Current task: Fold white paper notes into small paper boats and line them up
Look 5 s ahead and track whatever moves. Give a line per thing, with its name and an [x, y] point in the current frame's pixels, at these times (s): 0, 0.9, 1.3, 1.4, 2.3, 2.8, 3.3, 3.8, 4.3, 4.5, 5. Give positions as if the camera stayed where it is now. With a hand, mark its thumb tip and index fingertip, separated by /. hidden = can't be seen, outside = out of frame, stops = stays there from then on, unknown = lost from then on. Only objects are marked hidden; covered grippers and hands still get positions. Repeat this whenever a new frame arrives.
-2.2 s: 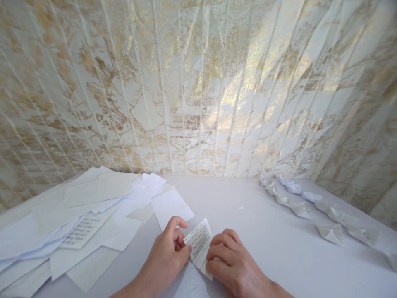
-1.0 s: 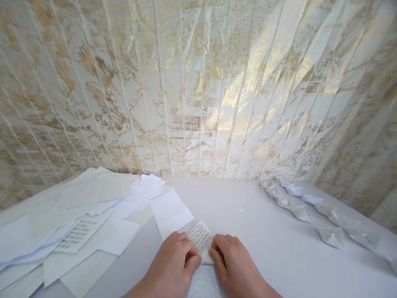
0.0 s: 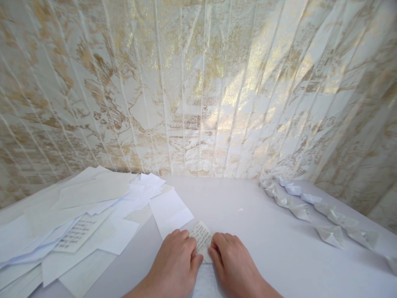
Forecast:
white paper note with handwriting: [202, 244] [206, 245] [205, 244] [206, 244] [220, 248] [205, 256] [204, 252] stops
left hand: [197, 254]/[194, 264] [193, 256]/[193, 257] [189, 258]/[198, 227] [190, 258]/[202, 233] [197, 245]/[201, 244] [192, 259]/[195, 272] [191, 268]/[199, 276] [197, 270]/[199, 277] [195, 267]/[197, 273] [186, 268]/[197, 262] [196, 267]/[199, 263]
right hand: [216, 247]/[212, 255] [222, 255]/[219, 248] [232, 259]/[223, 248] [233, 262]/[220, 253] [219, 247]/[218, 247] [212, 271]/[214, 280] [215, 261]/[216, 275] [215, 257]/[216, 266] [215, 254]/[214, 263] stops

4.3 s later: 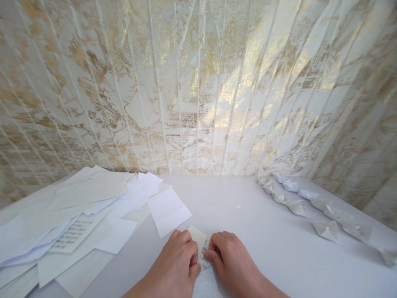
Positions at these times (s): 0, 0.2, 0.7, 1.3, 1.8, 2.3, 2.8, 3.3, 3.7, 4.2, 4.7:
white paper note with handwriting: [200, 249] [200, 251] [201, 248] [205, 250] [207, 249] [203, 247] [206, 241] [204, 257] [190, 278] [191, 275] [190, 278]
left hand: [192, 264]/[195, 270] [184, 266]/[194, 259] [194, 264]/[196, 260] [193, 267]/[196, 263] [189, 273]/[196, 262] [187, 267]/[191, 224] [199, 244]/[198, 240] [199, 241]/[200, 247] [190, 253]/[200, 260] [190, 250]/[197, 255] [190, 258]/[201, 251]
right hand: [212, 251]/[212, 260] [211, 251]/[211, 259] [212, 250]/[210, 258] [221, 251]/[219, 251] [221, 243]/[218, 248] [214, 258]/[216, 249] [220, 231]/[219, 238] [226, 234]/[220, 224] [228, 280]/[200, 269] [220, 270]/[204, 259] [213, 274]/[195, 285]

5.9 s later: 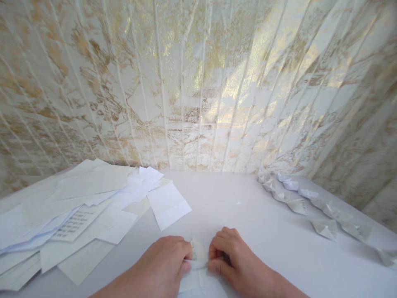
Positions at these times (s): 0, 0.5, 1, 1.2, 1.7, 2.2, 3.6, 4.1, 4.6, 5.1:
white paper note with handwriting: [197, 267] [196, 267] [196, 267] [197, 267] [199, 268] [198, 266] [207, 238] [202, 257] [203, 250] [204, 250]
left hand: [186, 264]/[186, 274] [184, 258]/[179, 270] [180, 265]/[171, 264] [180, 269]/[186, 254] [176, 275]/[197, 280] [174, 274]/[188, 279] [207, 242]/[204, 241] [184, 258]/[199, 262] [187, 265]/[193, 274] [193, 255]/[192, 267]
right hand: [213, 263]/[215, 267] [211, 253]/[214, 263] [217, 254]/[220, 259] [221, 254]/[224, 257] [222, 254]/[223, 258] [224, 255]/[222, 255] [211, 246]/[210, 252] [216, 251]/[212, 263] [220, 262]/[214, 268] [219, 247]/[218, 257]

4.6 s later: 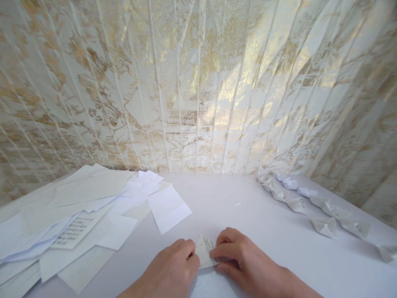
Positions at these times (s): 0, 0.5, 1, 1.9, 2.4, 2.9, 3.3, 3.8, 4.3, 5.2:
white paper note with handwriting: [204, 253] [206, 252] [207, 252] [210, 250] [207, 248] [206, 252] [204, 254] [206, 255] [206, 251] [206, 245]
left hand: [189, 269]/[195, 278] [194, 258]/[193, 270] [194, 251]/[190, 265] [208, 263]/[210, 263] [203, 267]/[217, 262] [194, 279]/[207, 275] [176, 270]/[189, 277] [191, 270]/[208, 245] [199, 262]/[205, 238] [207, 242]/[206, 230]
right hand: [222, 264]/[216, 270] [220, 249]/[219, 259] [224, 250]/[226, 258] [234, 254]/[233, 257] [223, 251]/[218, 257] [227, 254]/[224, 258] [230, 255]/[222, 254] [222, 266]/[224, 263] [218, 246]/[222, 240] [210, 247]/[207, 244]

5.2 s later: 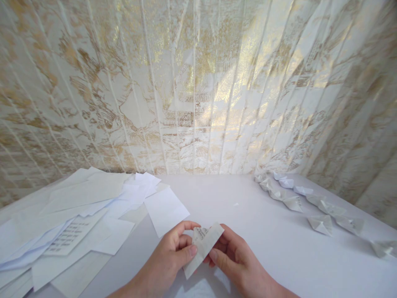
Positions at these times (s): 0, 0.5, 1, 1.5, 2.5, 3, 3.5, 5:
white paper note with handwriting: [203, 247] [204, 246] [202, 246] [199, 246] [204, 254] [214, 258] [203, 254] [201, 256]
left hand: [204, 244]/[203, 231] [204, 243]/[204, 222] [203, 242]/[204, 223] [211, 264]/[210, 228] [200, 268]/[212, 245] [203, 282]/[216, 246] [197, 248]/[208, 239] [187, 248]/[198, 258]
right hand: [207, 249]/[205, 246] [205, 248]/[203, 243] [207, 247]/[202, 246] [205, 260]/[201, 259] [213, 257]/[200, 236] [223, 268]/[208, 244] [217, 250]/[207, 248] unknown

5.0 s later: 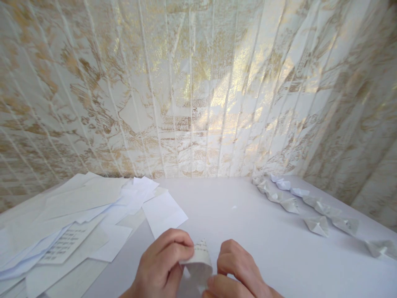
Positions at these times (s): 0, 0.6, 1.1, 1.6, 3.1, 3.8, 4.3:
white paper note with handwriting: [198, 260] [202, 263] [193, 265] [184, 249] [204, 267] [203, 275] [200, 282]
left hand: [184, 252]/[195, 262] [193, 253]/[184, 254] [206, 264]/[191, 267] unknown

